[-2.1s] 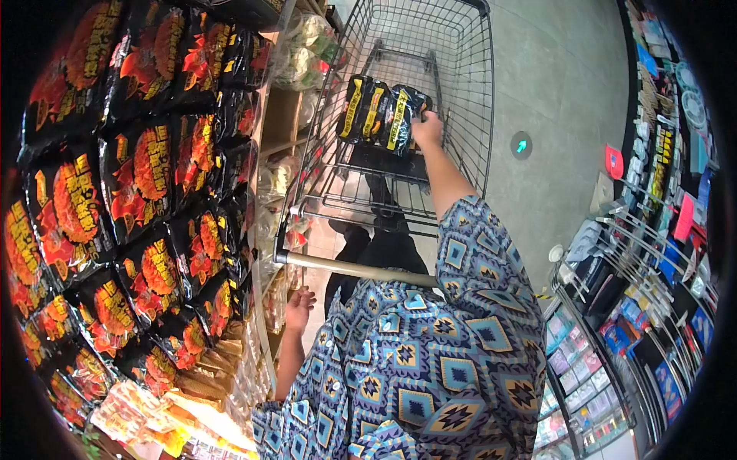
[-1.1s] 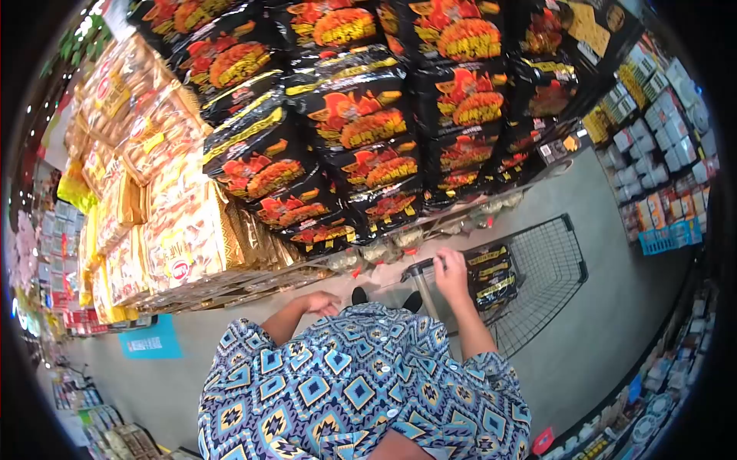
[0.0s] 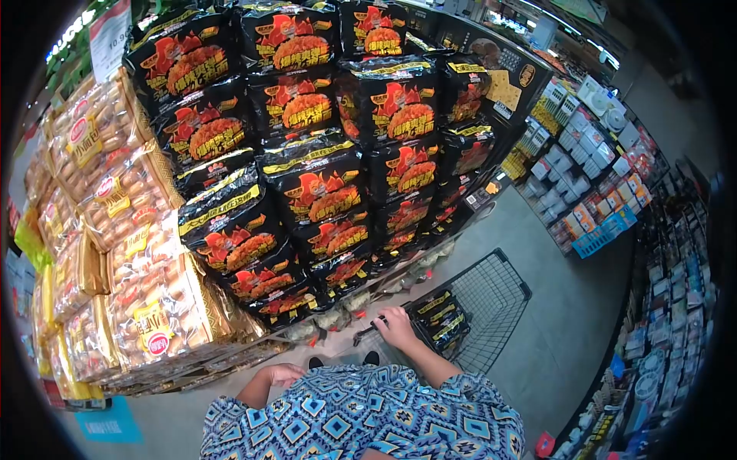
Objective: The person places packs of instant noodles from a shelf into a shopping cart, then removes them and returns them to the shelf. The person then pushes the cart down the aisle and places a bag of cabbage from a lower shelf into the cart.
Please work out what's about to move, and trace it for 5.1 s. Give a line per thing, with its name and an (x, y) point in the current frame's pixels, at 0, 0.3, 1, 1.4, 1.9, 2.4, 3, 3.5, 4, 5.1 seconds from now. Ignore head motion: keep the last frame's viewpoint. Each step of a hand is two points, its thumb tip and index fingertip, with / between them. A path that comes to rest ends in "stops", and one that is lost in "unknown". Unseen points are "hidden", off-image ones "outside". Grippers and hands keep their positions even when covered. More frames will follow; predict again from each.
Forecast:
left hand: (307, 378)/(311, 378) (279, 411)/(284, 410) (291, 388)/(293, 388) (282, 382)/(284, 381) (299, 407)/(302, 407) (308, 425)/(310, 423) (293, 405)/(292, 405) (313, 369)/(314, 372) (312, 368)/(313, 376) (302, 363)/(304, 366)
right hand: (377, 322)/(381, 314) (377, 322)/(380, 314) (377, 319)/(381, 313) (377, 319)/(379, 314) (381, 318)/(385, 316) (381, 316)/(384, 313) (380, 315)/(382, 314) (379, 316)/(382, 312) (445, 141)/(444, 135) (387, 41)/(386, 36)

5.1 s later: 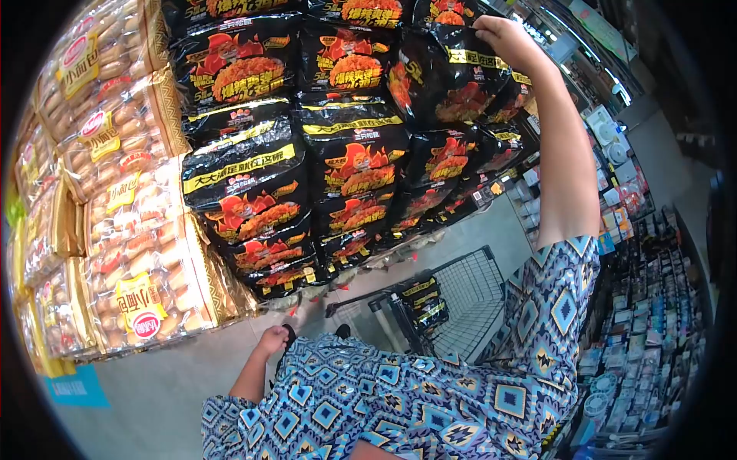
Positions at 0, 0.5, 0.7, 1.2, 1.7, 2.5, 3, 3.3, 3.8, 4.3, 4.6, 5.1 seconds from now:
black instant noodle multipack: (447, 80) (472, 128) (426, 255) (384, 298) (401, 307) (489, 336) (482, 338) (481, 337) (478, 338) (500, 319) (495, 293) (461, 276)
left hand: (286, 332)/(288, 335) (347, 280)/(361, 273) (351, 291)/(380, 273) (345, 285)/(376, 290) (357, 285)/(385, 290) (364, 365)/(361, 364) (385, 368)/(385, 366) (370, 364)/(369, 359) (372, 357)/(374, 352) (301, 326)/(299, 329) (289, 333)/(287, 337) (289, 342)/(286, 342)
right hand: (478, 32)/(477, 27) (549, 70)/(550, 61) (480, 216)/(481, 205) (415, 277)/(416, 277) (438, 298)/(444, 299) (515, 322)/(516, 327) (512, 324)/(512, 328) (508, 324)/(509, 328) (509, 330)/(510, 331) (522, 318)/(523, 322) (514, 291)/(515, 293) (476, 279)/(474, 280)

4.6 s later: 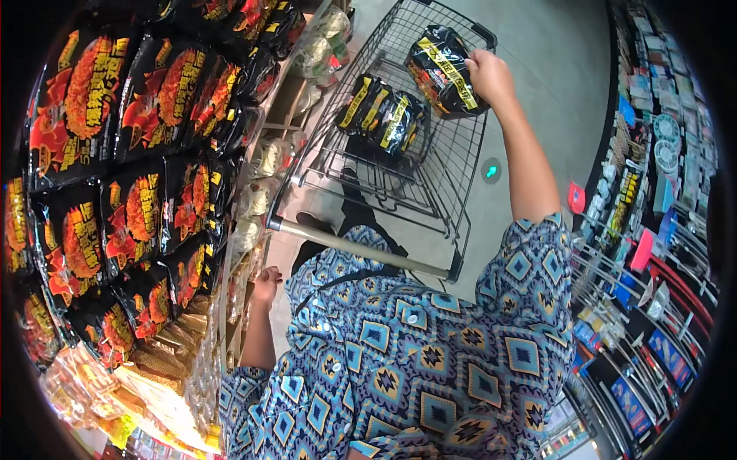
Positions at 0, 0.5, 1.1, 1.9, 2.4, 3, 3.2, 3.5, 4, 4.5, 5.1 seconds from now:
black instant noodle multipack: (447, 72) (400, 66) (401, 95) (365, 109) stops
left hand: (275, 268)/(279, 270) (276, 280)/(278, 278) (284, 293)/(284, 291) (253, 305)/(254, 300) (274, 321)/(278, 324) (262, 336)/(272, 342) (267, 341)/(272, 340) (275, 357)/(286, 356) (297, 368)/(304, 362) (290, 358)/(298, 354) (282, 366)/(290, 363)
right hand: (468, 61)/(473, 61) (418, 62)/(417, 63) (408, 79)/(409, 76) (256, 243)/(251, 230) (255, 252)/(270, 244) (325, 286)/(349, 278) (350, 259)/(363, 269) (378, 301)/(376, 301) (374, 287)/(374, 286) (373, 309)/(373, 307) (386, 328)/(380, 326)

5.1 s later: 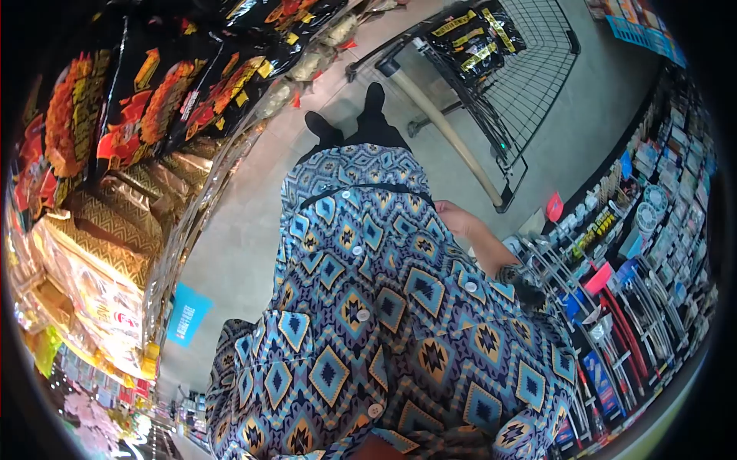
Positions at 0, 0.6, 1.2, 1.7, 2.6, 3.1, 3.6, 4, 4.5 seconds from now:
left hand: (282, 235)/(289, 233) (265, 243)/(273, 240) (265, 245)/(273, 241) (263, 215)/(273, 212) (283, 188)/(285, 192) (297, 145)/(303, 147) (317, 124)/(321, 124) (310, 147)/(311, 145) (328, 150)/(329, 152)
right hand: (423, 219)/(414, 216) (414, 202)/(407, 194) (412, 199)/(404, 197) (417, 187)/(408, 186) (402, 136)/(401, 140) (378, 127)/(381, 136) (359, 123)/(359, 123) (387, 131)/(393, 132) (344, 172)/(357, 175)

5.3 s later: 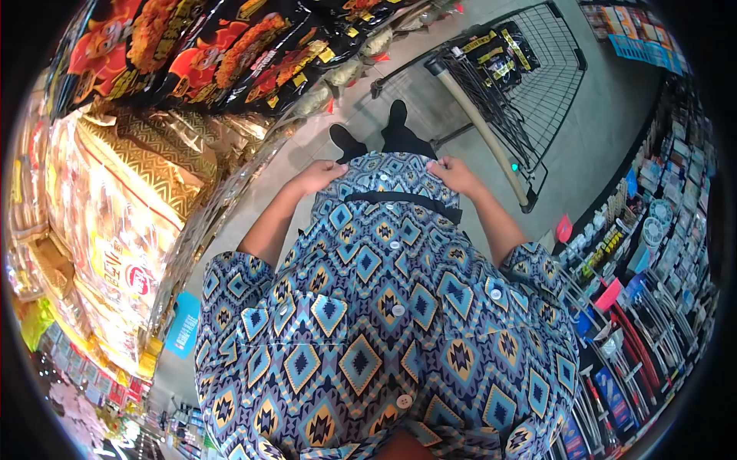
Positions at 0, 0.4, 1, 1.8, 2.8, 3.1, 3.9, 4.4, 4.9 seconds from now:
black instant noodle multipack: (501, 69) (501, 69) (501, 69) (454, 92) (455, 67) stops
wire shopping cart: (514, 94) (514, 94) (514, 94) (514, 94) (514, 94) (514, 94) (476, 64) (492, 53) (501, 46)
left hand: (344, 167)/(343, 172) (338, 150)/(340, 148) (294, 160)/(296, 165) (322, 167)/(324, 166) (296, 189)/(297, 199) (296, 163)/(297, 171) (274, 184)/(275, 188) (293, 155)/(294, 161) (332, 141)/(331, 148)
right hand: (429, 165)/(437, 173) (450, 163)/(440, 178) (470, 139)/(460, 136) (467, 107)/(468, 110) (483, 76)/(478, 75) (426, 91)/(420, 88) (423, 110)/(434, 106) (449, 100)/(457, 90) (445, 73)/(449, 69)

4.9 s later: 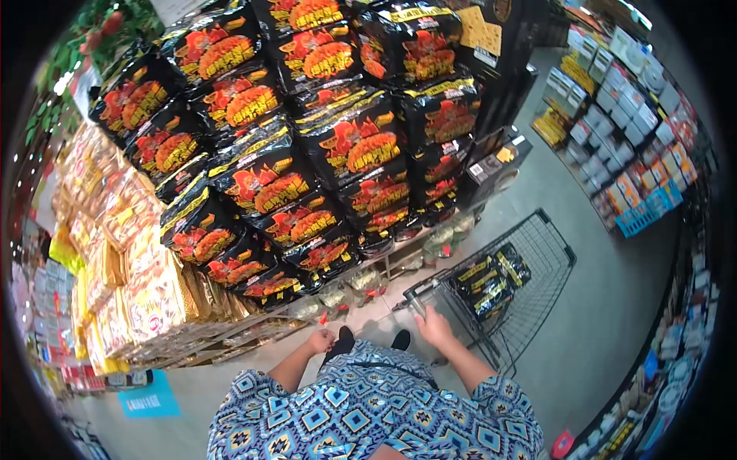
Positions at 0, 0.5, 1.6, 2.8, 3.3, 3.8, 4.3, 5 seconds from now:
black instant noodle multipack: (409, 44) (409, 44) (414, 39) hidden (495, 288) (485, 310) (498, 333) (539, 358)
wire shopping cart: (497, 293) (492, 286) (492, 286) (492, 286) (492, 286) (492, 286) (492, 286) (479, 321)
left hand: (336, 334)/(336, 338) (330, 324)/(329, 329) (311, 319)/(311, 322) (331, 303)/(335, 306) (382, 266)/(400, 272) (429, 279)/(456, 289) (436, 289)/(453, 300) (385, 297)/(389, 288)
right hand: (415, 317)/(426, 314) (463, 221)/(466, 218) outside (548, 89)/(540, 74) (518, 275)/(509, 261) (502, 288)/(508, 282) (516, 329)/(523, 328) (573, 349)/(575, 352)

